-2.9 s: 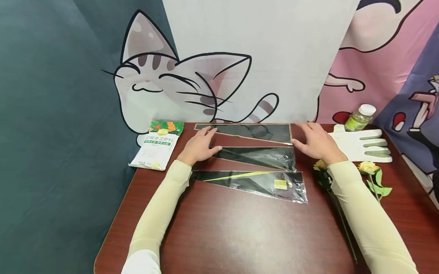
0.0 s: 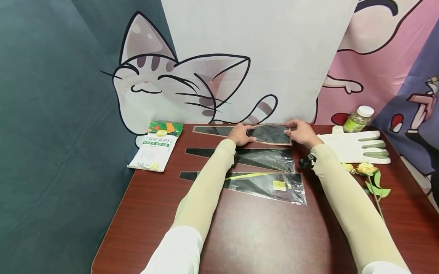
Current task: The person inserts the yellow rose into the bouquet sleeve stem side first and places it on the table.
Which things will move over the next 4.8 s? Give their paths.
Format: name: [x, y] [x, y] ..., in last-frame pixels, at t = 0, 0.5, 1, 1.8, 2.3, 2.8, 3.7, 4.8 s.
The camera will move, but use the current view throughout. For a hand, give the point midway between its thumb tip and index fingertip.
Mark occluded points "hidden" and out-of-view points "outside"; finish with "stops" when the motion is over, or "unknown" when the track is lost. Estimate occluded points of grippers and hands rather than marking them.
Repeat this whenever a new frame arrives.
black gold-edged bouquet sleeve: [257, 134] [256, 133] [257, 133] [242, 133] stops
left hand: [255, 132] [255, 133] [256, 134] [277, 127] [283, 128] [282, 129] [283, 130] [285, 131]

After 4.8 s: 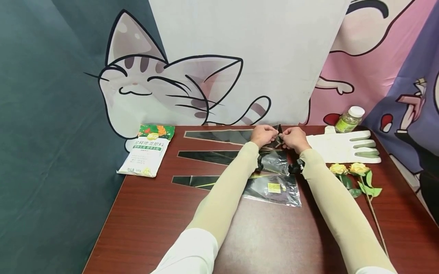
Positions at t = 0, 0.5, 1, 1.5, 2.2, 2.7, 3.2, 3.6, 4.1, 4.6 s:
yellow rose: hidden hidden [330, 207] [330, 207] [330, 207] [330, 207] [330, 207] [330, 205] [330, 201] [324, 179]
right hand: [281, 137] [282, 136] [287, 134] [295, 140] [318, 162] [325, 185] [329, 204] [332, 219] [333, 215] [324, 191]

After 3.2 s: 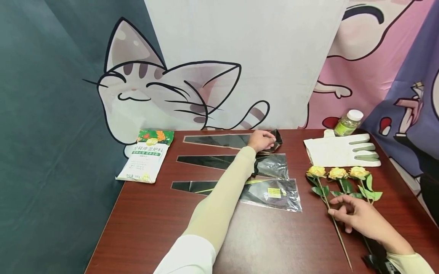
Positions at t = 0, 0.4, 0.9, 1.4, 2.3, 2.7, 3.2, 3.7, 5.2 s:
yellow rose: [330, 209] [330, 210] [330, 206] [323, 184] [308, 146] [309, 134] [309, 121] [310, 121] [294, 131]
right hand: [329, 209] [332, 223] [334, 219] [324, 195] [305, 154] [304, 139] [302, 126] [304, 124] [288, 132]

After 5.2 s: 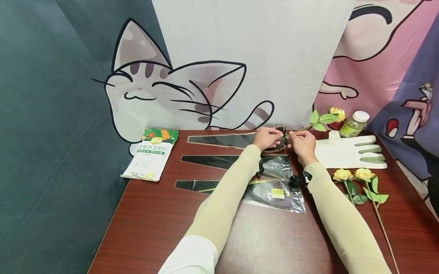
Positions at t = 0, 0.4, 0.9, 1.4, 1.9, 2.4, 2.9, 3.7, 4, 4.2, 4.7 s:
yellow rose: [299, 131] [295, 131] [292, 133] [291, 132] [286, 133] [285, 134] stops
right hand: [293, 133] [289, 134] [293, 131] [297, 129] [291, 131] [295, 130] [291, 132] [289, 132] [293, 130] [297, 129] [300, 128]

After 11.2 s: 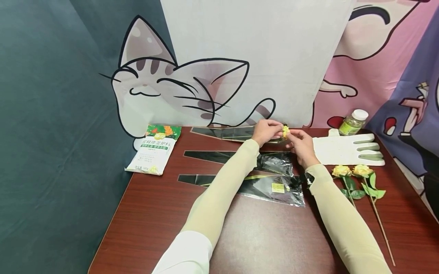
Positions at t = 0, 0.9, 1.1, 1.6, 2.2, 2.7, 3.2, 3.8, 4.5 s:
yellow rose: [284, 132] [281, 135] hidden hidden hidden [274, 138] [270, 137] stops
left hand: [284, 126] [284, 127] [284, 127] [284, 127] [284, 130] [280, 128] [268, 130] [266, 136] [263, 132]

